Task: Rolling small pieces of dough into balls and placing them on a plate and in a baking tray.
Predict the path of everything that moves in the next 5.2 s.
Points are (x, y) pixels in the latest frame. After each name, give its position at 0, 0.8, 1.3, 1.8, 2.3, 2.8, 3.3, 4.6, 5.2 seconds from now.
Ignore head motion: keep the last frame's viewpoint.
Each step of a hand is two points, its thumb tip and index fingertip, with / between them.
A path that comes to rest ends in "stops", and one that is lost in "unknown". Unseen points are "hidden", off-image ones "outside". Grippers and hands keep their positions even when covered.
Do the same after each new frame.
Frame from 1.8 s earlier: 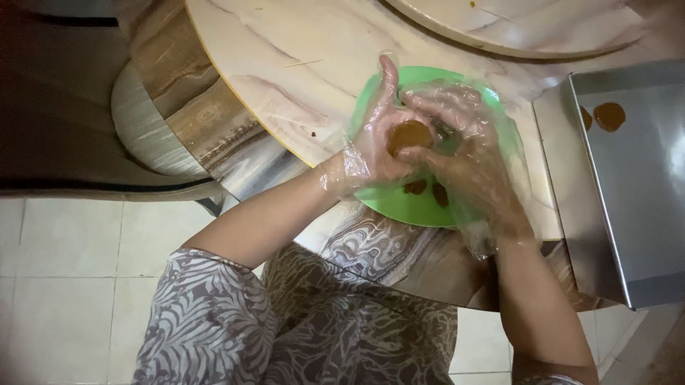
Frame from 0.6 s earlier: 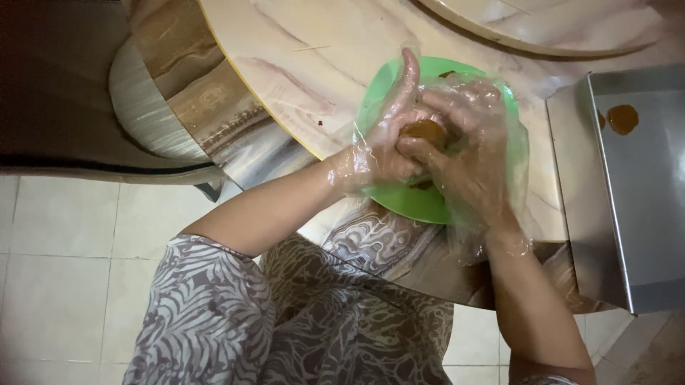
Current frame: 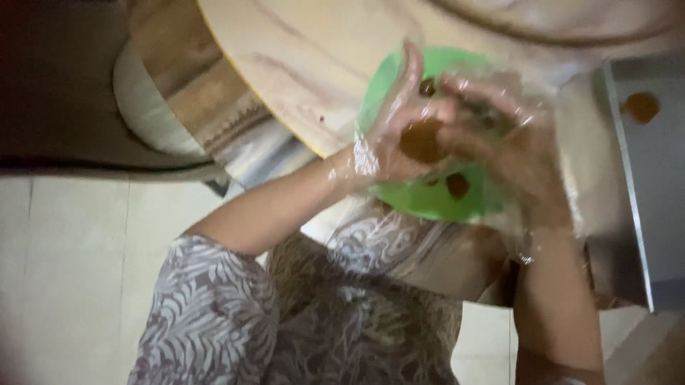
flat brown dough disc: (424, 140) (433, 136) (426, 133) (427, 129) (424, 139) (421, 137) (430, 146) (427, 137) (413, 106)
left hand: (411, 36)/(476, 111) (414, 34)/(496, 88) (405, 29)/(437, 119) (417, 72)/(416, 96) (409, 38)/(415, 127) (408, 43)/(416, 119) (413, 49)/(441, 133) (408, 41)/(468, 54) (383, 33)/(472, 46)
right hand: (437, 129)/(447, 87) (467, 106)/(454, 79) (445, 126)/(438, 78) (418, 152)/(430, 79) (423, 130)/(430, 84) (414, 137)/(451, 79) (421, 149)/(422, 99) (423, 137)/(434, 124) (419, 137)/(407, 114)

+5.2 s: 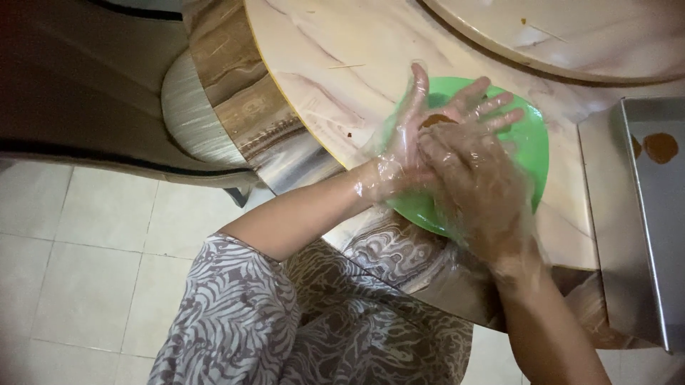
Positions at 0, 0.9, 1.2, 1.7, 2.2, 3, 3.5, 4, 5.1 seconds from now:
flat brown dough disc: (438, 127) (437, 131) (444, 144) (449, 155) (455, 163) (452, 153) (459, 145) (450, 152) hidden
left hand: (415, 62)/(496, 80) (411, 49)/(500, 56) (422, 59)/(508, 74) (440, 70)/(503, 129) (454, 80)/(524, 141) (443, 75)/(490, 155) (444, 71)/(506, 85) (409, 57)/(476, 72) (402, 41)/(484, 48)
right hand: (442, 155)/(433, 133) (486, 172)/(474, 190) (465, 153)/(444, 177) (464, 135)/(463, 116) (472, 132)/(468, 120) (442, 163)/(451, 118) (449, 158)/(468, 126) (404, 186)/(429, 134) outside

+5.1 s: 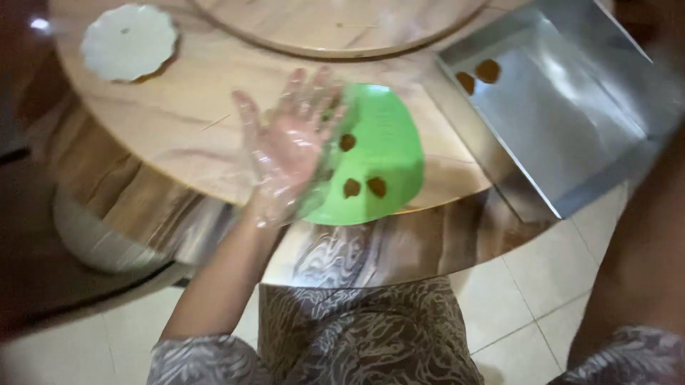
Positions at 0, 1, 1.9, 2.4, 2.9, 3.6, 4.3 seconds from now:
small brown dough piece: (337, 102) (337, 102) (337, 102) (337, 102) (337, 102) (333, 105) (355, 110)
left hand: (236, 95)/(303, 74) (229, 88)/(294, 62) (223, 88)/(279, 59) (212, 92)/(271, 60) (203, 93)/(260, 62) (197, 54)/(251, 26) (265, 72)/(320, 50)
right hand: (625, 74)/(621, 66) (529, 56)/(516, 52) unknown

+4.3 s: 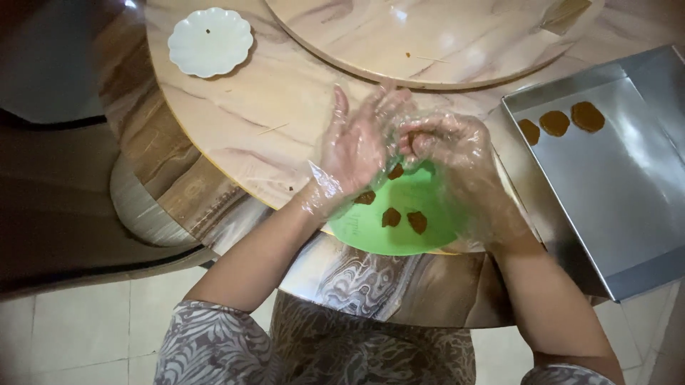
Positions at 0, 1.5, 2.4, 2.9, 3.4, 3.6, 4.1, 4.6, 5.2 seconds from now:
small brown dough piece: (412, 139) (382, 163) (376, 161) (376, 165) (376, 169) (380, 167) hidden hidden (380, 175)
left hand: (332, 89)/(389, 76) (339, 105)/(406, 99) (337, 109)/(406, 103) (346, 113)/(410, 108) (331, 109)/(405, 103) (334, 111)/(406, 100) (343, 108)/(415, 105) (345, 118)/(417, 105) (346, 117)/(412, 117)
right hand: (412, 142)/(406, 123) (366, 169)/(368, 145) (382, 163)/(370, 149) (366, 178)/(362, 161) (366, 174)/(372, 167) (382, 165)/(379, 147) (384, 170)/(382, 156) (396, 167)/(398, 169) (371, 183)/(378, 169)

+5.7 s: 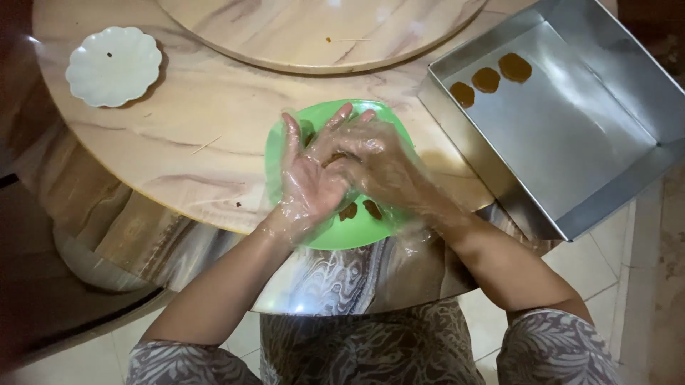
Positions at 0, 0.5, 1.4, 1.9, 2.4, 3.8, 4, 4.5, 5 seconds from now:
small brown dough piece: (336, 160) hidden hidden (317, 170) hidden hidden hidden (315, 170) (320, 171)
left hand: (277, 115)/(350, 101) (266, 121)/(333, 99) (283, 121)/(356, 107) (264, 114)/(337, 96) (275, 123)/(346, 102) (284, 113)/(354, 108) (278, 124)/(346, 103) (270, 126)/(334, 97) (270, 127)/(335, 101)
right hand: (322, 159)/(317, 160) (317, 172)/(311, 177) (330, 154)/(329, 156) (323, 173)/(313, 156) (329, 169)/(320, 160) (326, 169)/(315, 170) (333, 171)/(322, 168) (311, 185)/(305, 158) (318, 193)/(308, 175)

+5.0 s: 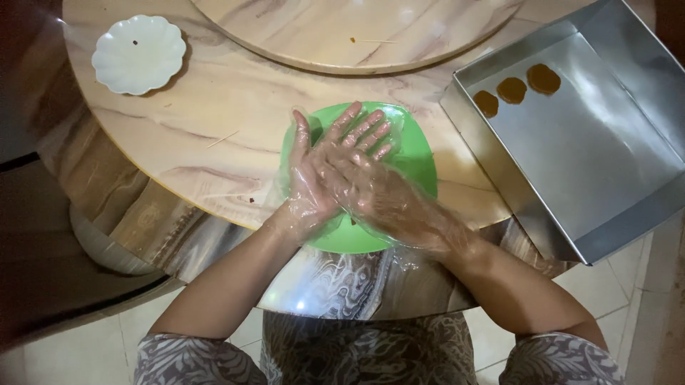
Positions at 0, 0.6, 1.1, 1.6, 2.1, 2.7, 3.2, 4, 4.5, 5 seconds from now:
small brown dough piece: (337, 175) (344, 178) (341, 174) (338, 171) (334, 167) (344, 171) (351, 174) (339, 178) (331, 180) hidden
left hand: (289, 125)/(356, 104) (293, 110)/(365, 99) (297, 116)/(373, 107) (301, 119)/(370, 107) (280, 113)/(362, 90) (292, 119)/(360, 100) (302, 120)/(367, 106) (300, 110)/(365, 111) (290, 117)/(362, 101) (295, 126)/(366, 104)
right hand: (332, 196)/(324, 177) (324, 183)/(326, 160) (327, 184)/(333, 180) (331, 158)/(328, 165) (330, 176)/(330, 148) (328, 187)/(322, 170) (335, 182)/(328, 168) (334, 171)/(330, 158) (336, 179)/(324, 171) (327, 179)/(323, 171)

